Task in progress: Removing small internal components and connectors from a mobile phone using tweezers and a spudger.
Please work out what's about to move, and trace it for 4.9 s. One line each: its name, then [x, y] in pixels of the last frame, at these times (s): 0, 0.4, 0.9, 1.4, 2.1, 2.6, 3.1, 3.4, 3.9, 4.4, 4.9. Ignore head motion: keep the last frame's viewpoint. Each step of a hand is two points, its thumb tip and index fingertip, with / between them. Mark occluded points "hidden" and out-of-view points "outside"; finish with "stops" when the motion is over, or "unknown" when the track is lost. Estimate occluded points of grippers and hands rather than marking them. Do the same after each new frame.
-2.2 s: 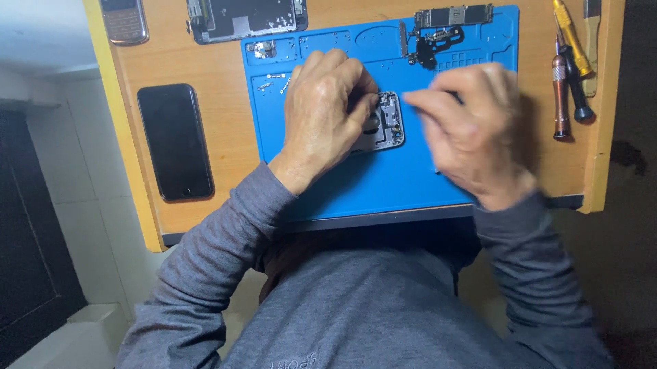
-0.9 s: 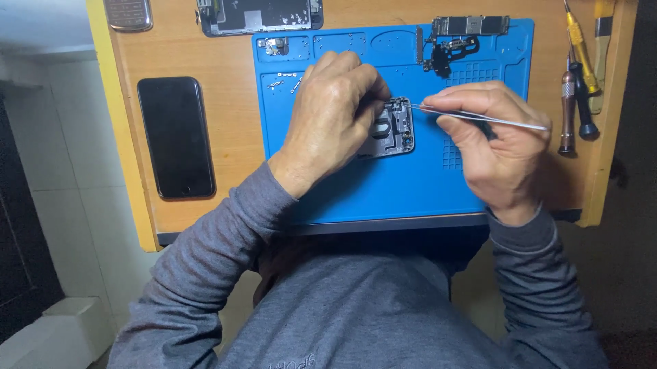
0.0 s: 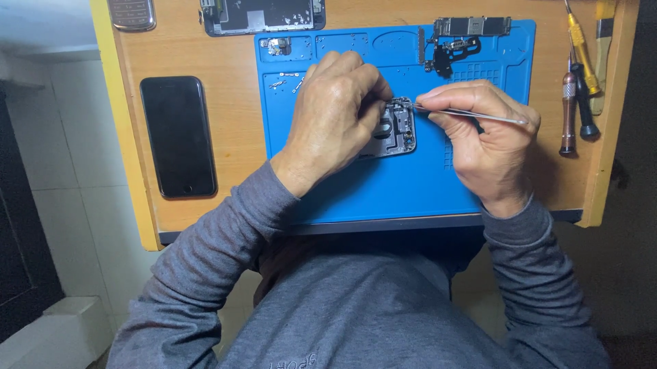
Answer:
metal tweezers: [468, 114] [468, 112] [469, 109] [482, 113] [510, 170] [488, 146] [486, 140] [487, 138] [478, 131] [450, 175] [450, 173]
left hand: [373, 102]/[382, 100] [384, 98]/[380, 100] [387, 96]/[383, 101] [372, 108]/[387, 97] [378, 97]/[390, 93] [371, 158]/[356, 146] [411, 163]/[398, 112] [415, 168]/[397, 106] [410, 158]/[392, 106] [402, 141]/[393, 103] [400, 140]/[393, 101]
right hand: [423, 104]/[426, 102] [424, 100]/[426, 102] [424, 101]/[427, 101] [442, 104]/[442, 104] [490, 151]/[488, 140] [470, 141]/[474, 119] [466, 141]/[473, 113] [467, 141]/[472, 112] [477, 143]/[462, 105] [414, 100]/[412, 98] [417, 99]/[398, 102]

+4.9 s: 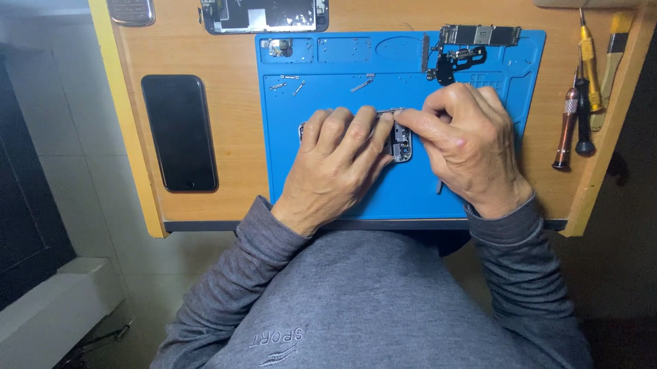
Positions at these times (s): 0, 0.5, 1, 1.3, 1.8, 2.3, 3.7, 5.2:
metal tweezers: [440, 186] [442, 183] [445, 184] [448, 184] [450, 186] [451, 191] hidden [490, 137]
left hand: [395, 153]/[391, 114] [392, 153]/[389, 114] [390, 150]/[385, 117] [389, 148]/[384, 116] [382, 146]/[376, 118] [360, 140]/[348, 127] [381, 112]/[383, 111] [374, 108]/[368, 109]
right hand: [416, 109]/[396, 112] [412, 110]/[398, 112] [406, 112]/[395, 113] [405, 106]/[394, 109] [409, 107]/[394, 114] [417, 109]/[395, 113] [411, 118]/[416, 115] [455, 126]/[462, 124]

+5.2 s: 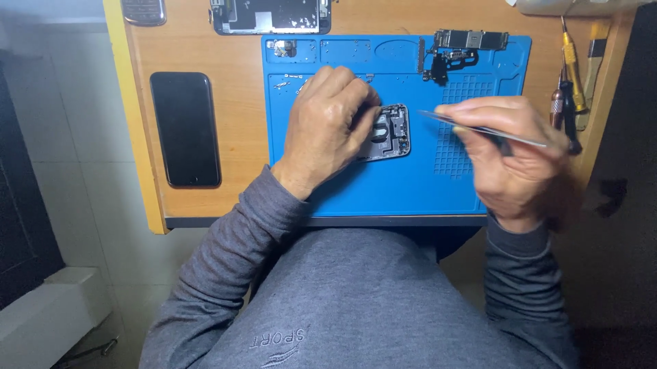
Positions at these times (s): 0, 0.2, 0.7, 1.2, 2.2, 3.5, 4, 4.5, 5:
metal tweezers: [483, 129] [460, 123] [450, 122] [448, 125] [450, 120] [457, 114] [457, 112] [459, 112] [470, 122]
left hand: [373, 106]/[368, 106] [374, 106]/[367, 106] [373, 105]/[369, 105] [373, 103]/[367, 105] [374, 101]/[370, 105] [382, 102]/[377, 103] stops
right hand: [450, 120]/[457, 118] [425, 117]/[428, 111] [418, 114]/[421, 110] [418, 117]/[419, 114] [418, 112]/[423, 108] [427, 107]/[431, 105] [429, 105]/[429, 103] [428, 106]/[431, 104] [441, 117]/[447, 110]

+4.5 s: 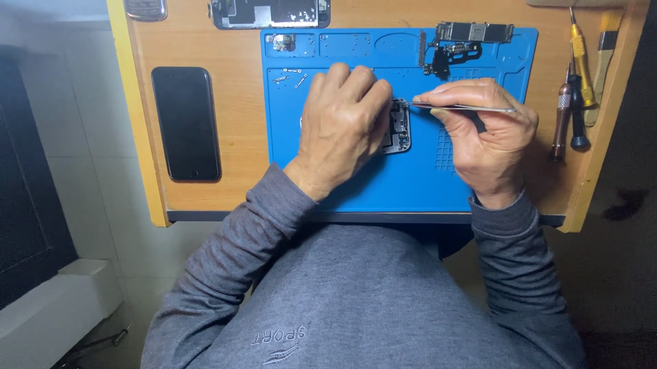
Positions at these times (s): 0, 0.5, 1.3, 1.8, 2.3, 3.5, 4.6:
metal tweezers: [459, 107] [470, 116] [466, 115] [459, 118] stops
left hand: [384, 93]/[377, 101] [382, 96]/[376, 103] [381, 100]/[373, 103] [378, 97]/[373, 99] [378, 97]/[373, 99] [382, 109]/[382, 109] [384, 118]/[386, 113]
right hand: [427, 100]/[430, 98] [440, 111]/[446, 104] [440, 111]/[442, 105] [424, 108]/[428, 104] stops

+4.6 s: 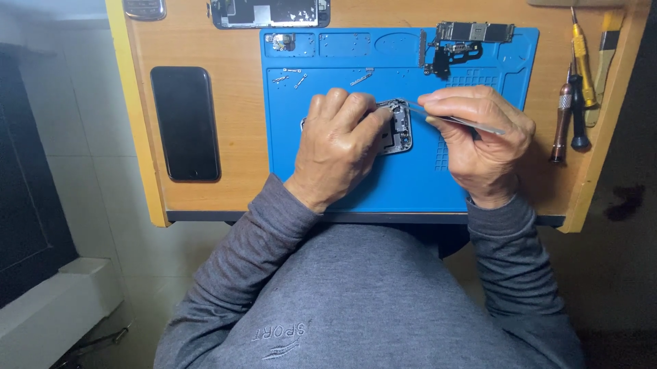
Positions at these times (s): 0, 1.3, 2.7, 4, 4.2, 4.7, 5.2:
metal tweezers: [455, 120] [454, 126] [474, 97] [477, 99] [473, 99] [478, 102] [462, 114]
right hand: [424, 110]/[428, 104] [425, 113]/[425, 113] [454, 91]/[451, 85] [459, 89]/[457, 87] [456, 88]/[452, 84] [458, 92]/[458, 92] [434, 104]/[433, 104]

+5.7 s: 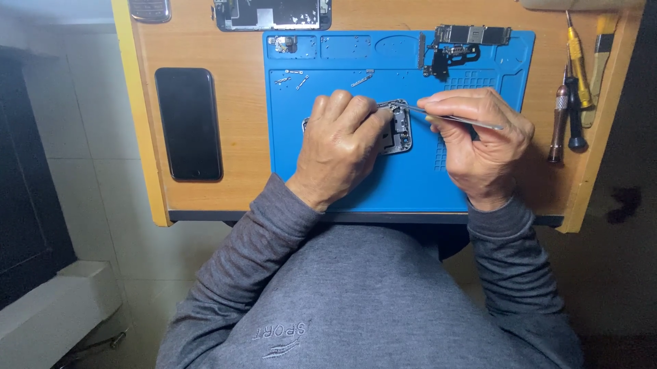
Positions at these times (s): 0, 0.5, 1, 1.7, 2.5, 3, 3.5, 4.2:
left hand: [381, 116]/[385, 114] [381, 116]/[385, 114] [382, 118]/[386, 114] [382, 117]/[386, 113] [381, 115]/[385, 113] [380, 116]/[386, 114] [383, 118]/[387, 114] [385, 130]/[388, 114]
right hand: [425, 107]/[428, 107] [434, 104]/[432, 107] [429, 105]/[428, 107] [441, 100]/[434, 106] [423, 107]/[426, 111] [424, 107]/[427, 109] [436, 101]/[431, 106] [421, 109]/[426, 109]

